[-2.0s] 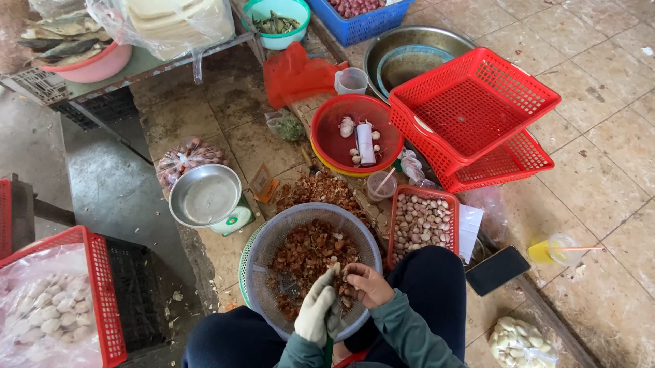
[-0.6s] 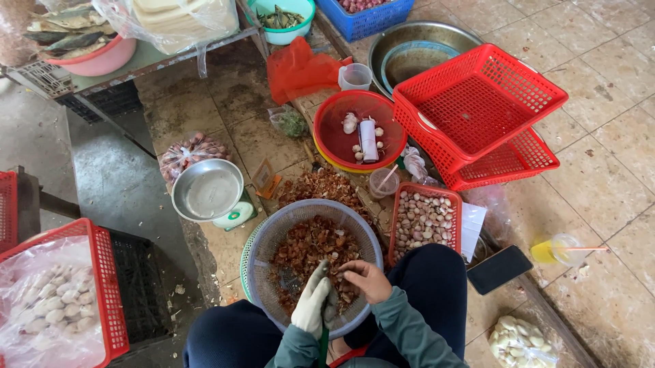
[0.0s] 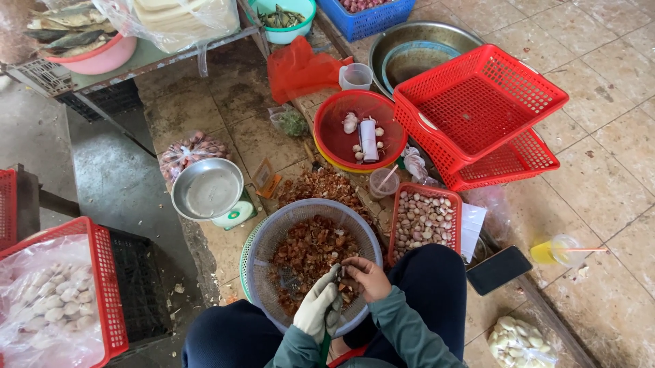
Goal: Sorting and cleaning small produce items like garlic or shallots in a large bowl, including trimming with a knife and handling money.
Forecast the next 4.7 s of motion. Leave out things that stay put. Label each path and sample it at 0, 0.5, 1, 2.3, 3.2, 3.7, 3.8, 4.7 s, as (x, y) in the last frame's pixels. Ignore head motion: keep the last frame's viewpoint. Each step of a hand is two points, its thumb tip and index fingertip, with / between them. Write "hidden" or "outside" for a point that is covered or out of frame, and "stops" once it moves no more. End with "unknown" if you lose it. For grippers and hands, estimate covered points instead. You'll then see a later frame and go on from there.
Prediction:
green-handled knife: (330, 321) (330, 318) (319, 318) (329, 318) (303, 325) (278, 330) (275, 329) (299, 331)
left hand: (330, 285)/(335, 268) (333, 289)/(334, 269) (320, 284)/(317, 263) (338, 297)/(339, 267) (302, 286)/(297, 260) (265, 299)/(250, 275) (263, 300)/(250, 277) (294, 291)/(288, 268)
right hand: (349, 268)/(343, 262) (345, 276)/(348, 263) (349, 279)/(343, 265) (348, 278)/(344, 267) (348, 260)/(349, 262) (292, 246)/(302, 222) (279, 249)/(290, 222) (336, 248)/(334, 248)

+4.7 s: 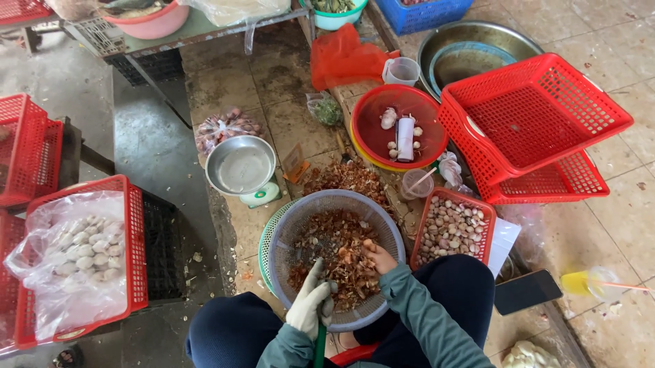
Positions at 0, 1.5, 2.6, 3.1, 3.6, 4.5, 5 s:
green-handled knife: (322, 325) (332, 319) (343, 298) (339, 313) (337, 323) (343, 321) (341, 327)
left hand: (324, 285)/(318, 261) (338, 283)/(337, 262) (351, 291)/(344, 266) (346, 287)/(344, 267) (344, 287)/(340, 265) (353, 293)/(348, 266) (347, 293)/(346, 273)
right hand: (363, 248)/(361, 247) (358, 229)/(349, 218) (352, 270)/(352, 265) (353, 272)/(347, 264) (357, 273)/(355, 265) (357, 273)/(352, 260) (350, 284)/(350, 279)

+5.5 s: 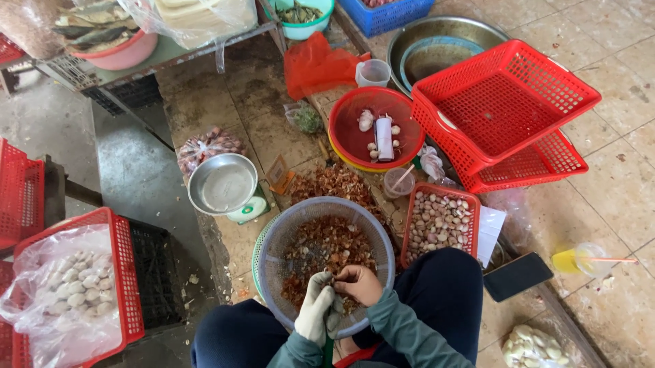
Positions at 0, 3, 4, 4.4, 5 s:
green-handled knife: (330, 331) (340, 305) (344, 312) (330, 320) (316, 320)
small garlic clove: (334, 280) (343, 272) (354, 271) (382, 249) hidden
left hand: (326, 288)/(329, 275) (339, 295)/(334, 274) (346, 297)/(345, 273) (327, 287)/(321, 267) (306, 285)/(291, 264)
right hand: (336, 285)/(339, 282) (347, 281)/(343, 270) (356, 273)/(352, 266) (390, 254)/(388, 244) (351, 246)/(348, 241)

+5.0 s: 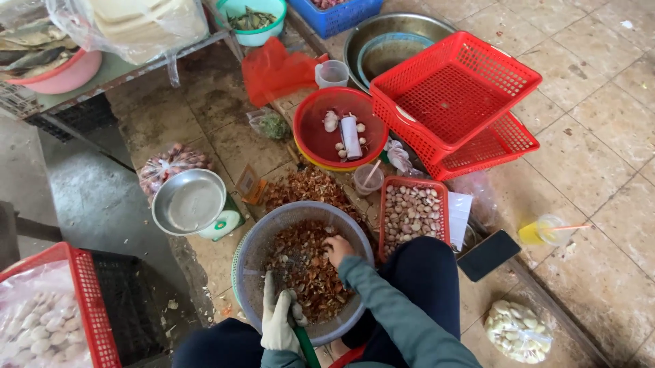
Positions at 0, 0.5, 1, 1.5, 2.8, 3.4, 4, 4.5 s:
green-handled knife: (298, 329) (301, 334) (301, 333) (313, 331) (311, 321) (310, 327) (313, 332) (308, 329)
small garlic clove: hidden hidden hidden (322, 267) (312, 274) (311, 278) (316, 281) (323, 271)
left hand: (284, 295)/(267, 277) (288, 296)/(273, 279) (289, 297)/(277, 278) (305, 295)/(303, 272) (307, 294)/(298, 274) (298, 293)/(305, 276) (305, 296)/(310, 283) (306, 296)/(296, 271)
right hand: (328, 249)/(325, 245) (309, 310)/(300, 294) (326, 268)/(318, 257) (324, 270)/(323, 260) (316, 274)/(314, 272) (318, 274)/(315, 272) (320, 277)/(315, 273) (326, 276)/(322, 266)

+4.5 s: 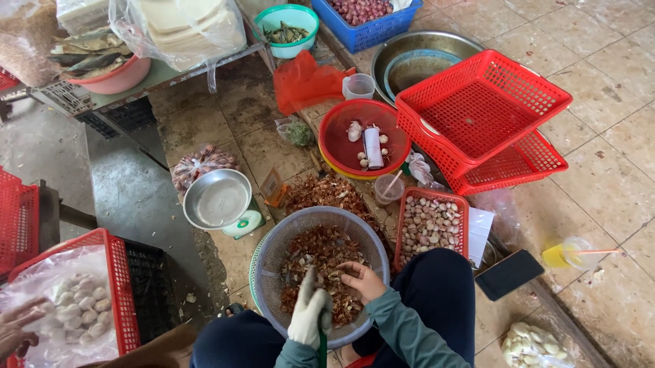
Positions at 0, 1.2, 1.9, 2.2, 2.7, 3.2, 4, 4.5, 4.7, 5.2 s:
green-handled knife: (322, 325) (332, 328) (332, 326) (337, 320) (325, 326) (316, 327) (327, 320) (325, 326) (333, 321) (331, 319)
small garlic clove: (339, 272) (343, 276) (342, 276) (343, 274) (382, 246) hidden hidden hidden hidden hidden
left hand: (322, 293)/(313, 268) (333, 298)/(329, 274) (327, 292)/(329, 273) (340, 300)/(337, 275) (321, 292)/(315, 273) (309, 294)/(294, 274) (331, 301)/(324, 277) (320, 291)/(315, 274) (336, 299)/(327, 272) (325, 292)/(332, 285)
right hand: (341, 277)/(338, 267) (348, 276)/(344, 268) (349, 277)/(342, 264) (348, 278)/(343, 269) (393, 250)/(387, 244) (344, 265)/(339, 254) (338, 283)/(331, 271) (340, 277)/(337, 270) (343, 274)/(342, 273) (344, 282)/(343, 283)

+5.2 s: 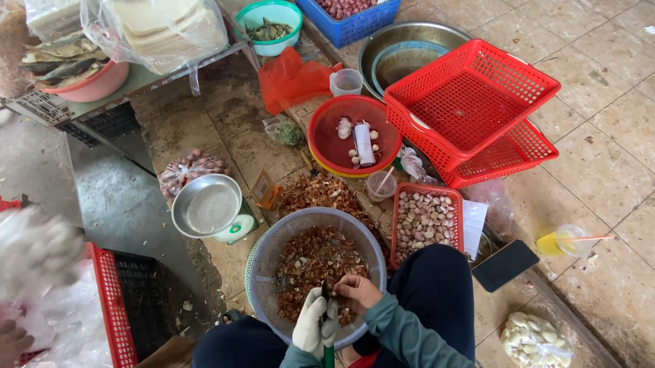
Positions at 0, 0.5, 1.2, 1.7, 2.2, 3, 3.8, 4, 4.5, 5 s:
green-handled knife: (327, 325) (327, 334) (334, 316) (337, 315) (337, 319) (336, 329) (340, 339) (338, 341) (341, 318) (339, 328)
small garlic clove: (334, 289) (332, 289) (342, 278) (344, 278) (340, 281) (348, 279) (345, 293) (343, 295) (348, 283) (346, 284)
left hand: (320, 298)/(327, 290) (327, 301)/(326, 287) (339, 307)/(334, 280) (342, 304)/(337, 278) (339, 302)/(333, 280) (335, 299)/(330, 275) (340, 304)/(340, 289) (336, 299)/(340, 292) (349, 311)/(344, 284) (344, 308)/(341, 283)
right hand: (339, 286)/(339, 287) (339, 291)/(332, 283) (348, 278)/(346, 271) (352, 278)/(350, 271) (345, 283)/(343, 278) (354, 281)/(354, 271) (347, 297)/(345, 292) (345, 302)/(344, 296) (350, 287)/(349, 281) (349, 288)/(347, 280)

